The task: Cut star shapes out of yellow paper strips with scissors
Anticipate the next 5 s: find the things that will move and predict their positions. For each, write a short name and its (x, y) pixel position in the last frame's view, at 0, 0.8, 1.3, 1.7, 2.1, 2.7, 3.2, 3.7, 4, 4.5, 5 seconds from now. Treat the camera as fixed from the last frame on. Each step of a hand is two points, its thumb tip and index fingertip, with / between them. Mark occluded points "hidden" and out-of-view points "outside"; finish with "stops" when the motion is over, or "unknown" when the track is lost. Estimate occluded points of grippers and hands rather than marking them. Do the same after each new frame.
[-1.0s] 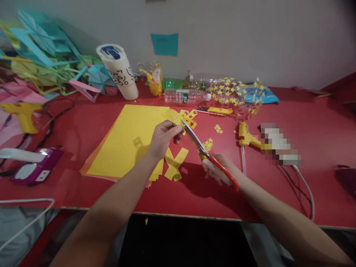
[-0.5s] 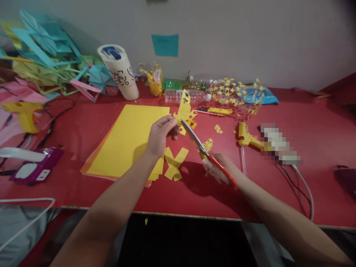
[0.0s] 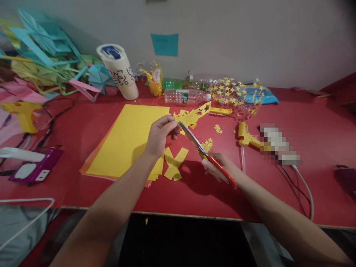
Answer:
yellow paper strip with star cutouts: (193, 116) (194, 117) (193, 117) (193, 116) (187, 115) (186, 110) (186, 110) (185, 110) (187, 109) (185, 105) (174, 129)

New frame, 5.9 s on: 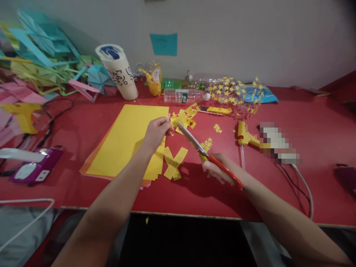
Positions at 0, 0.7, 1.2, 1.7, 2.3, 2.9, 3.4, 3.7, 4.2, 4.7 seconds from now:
yellow paper strip with star cutouts: (185, 116) (189, 125) (188, 126) (192, 121) (183, 124) (182, 125) (181, 128) (182, 129) (189, 129) (199, 134)
left hand: (171, 125)/(172, 129) (177, 129)/(176, 133) (178, 130)/(175, 134) (182, 128)/(181, 133) (178, 124)/(178, 126) (177, 126)/(175, 128) (175, 127)/(174, 129) (176, 127)/(174, 129) (177, 124)/(177, 129) (178, 126)/(177, 130)

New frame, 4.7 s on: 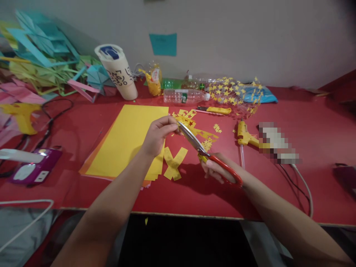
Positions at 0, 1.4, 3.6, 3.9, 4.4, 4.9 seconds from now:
red and yellow handled scissors: (204, 153) (205, 152) hidden (212, 143) (216, 138) (214, 140)
yellow paper strip with star cutouts: (199, 134) (198, 137) (212, 165) (212, 165) (212, 165) (209, 149)
left hand: (178, 126)/(177, 130) (179, 127)/(178, 132) (195, 146)/(192, 151) (201, 156)/(200, 160) (199, 148)/(192, 156) (196, 141)/(196, 136)

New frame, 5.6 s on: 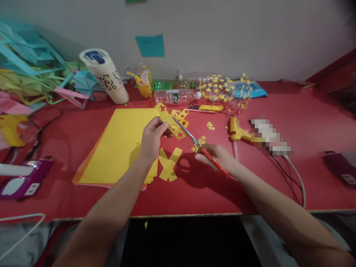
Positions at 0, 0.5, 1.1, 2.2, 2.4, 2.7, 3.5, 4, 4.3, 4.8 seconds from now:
yellow paper strip with star cutouts: (170, 122) (168, 124) (169, 129) (166, 133) (166, 133) (164, 134) (166, 132) (175, 133) stops
left hand: (168, 123)/(167, 127) (167, 125)/(168, 129) (169, 128)/(168, 132) (169, 127)/(169, 132) (170, 127)/(168, 133) (169, 127)/(166, 133) (168, 126)/(167, 134) (172, 128)/(172, 136) stops
right hand: (192, 157)/(204, 159) (193, 157)/(204, 161) (192, 161)/(203, 164) (192, 158)/(202, 165) (192, 158)/(203, 165) (191, 159)/(204, 165) (190, 159)/(202, 165) (193, 158)/(198, 167) stops

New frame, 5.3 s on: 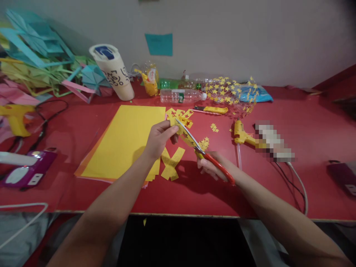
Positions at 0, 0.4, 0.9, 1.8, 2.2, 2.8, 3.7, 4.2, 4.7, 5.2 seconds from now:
red and yellow handled scissors: (201, 151) (201, 150) (201, 150) (202, 149) (202, 150) (208, 144) (201, 152) stops
yellow paper strip with star cutouts: (182, 132) (182, 132) (182, 132) (172, 126) (171, 129) (186, 114) (168, 120) stops
left hand: (177, 127)/(176, 136) (178, 127)/(177, 136) (178, 127)/(177, 136) (171, 121)/(171, 127) (172, 125)/(172, 130) (193, 136)/(190, 149) (172, 122)/(173, 133) stops
right hand: (197, 161)/(201, 168) (194, 157)/(203, 168) (193, 157)/(205, 168) (193, 158)/(206, 166) (194, 160)/(207, 166) (204, 147)/(205, 163) (193, 161)/(205, 168) stops

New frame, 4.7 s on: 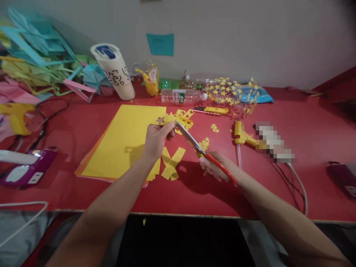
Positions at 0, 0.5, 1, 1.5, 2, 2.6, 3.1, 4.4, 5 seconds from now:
yellow paper strip with star cutouts: (169, 120) (168, 120) (167, 121) (162, 126) (167, 130) (167, 128) (164, 125) (168, 119) (168, 119)
left hand: (173, 123)/(174, 135) (173, 123)/(174, 133) (171, 122)/(173, 130) (174, 124)/(177, 132) (179, 125)/(180, 135) (179, 125)/(180, 134) (175, 122)/(177, 132) (173, 124)/(174, 129) (172, 124)/(173, 127)

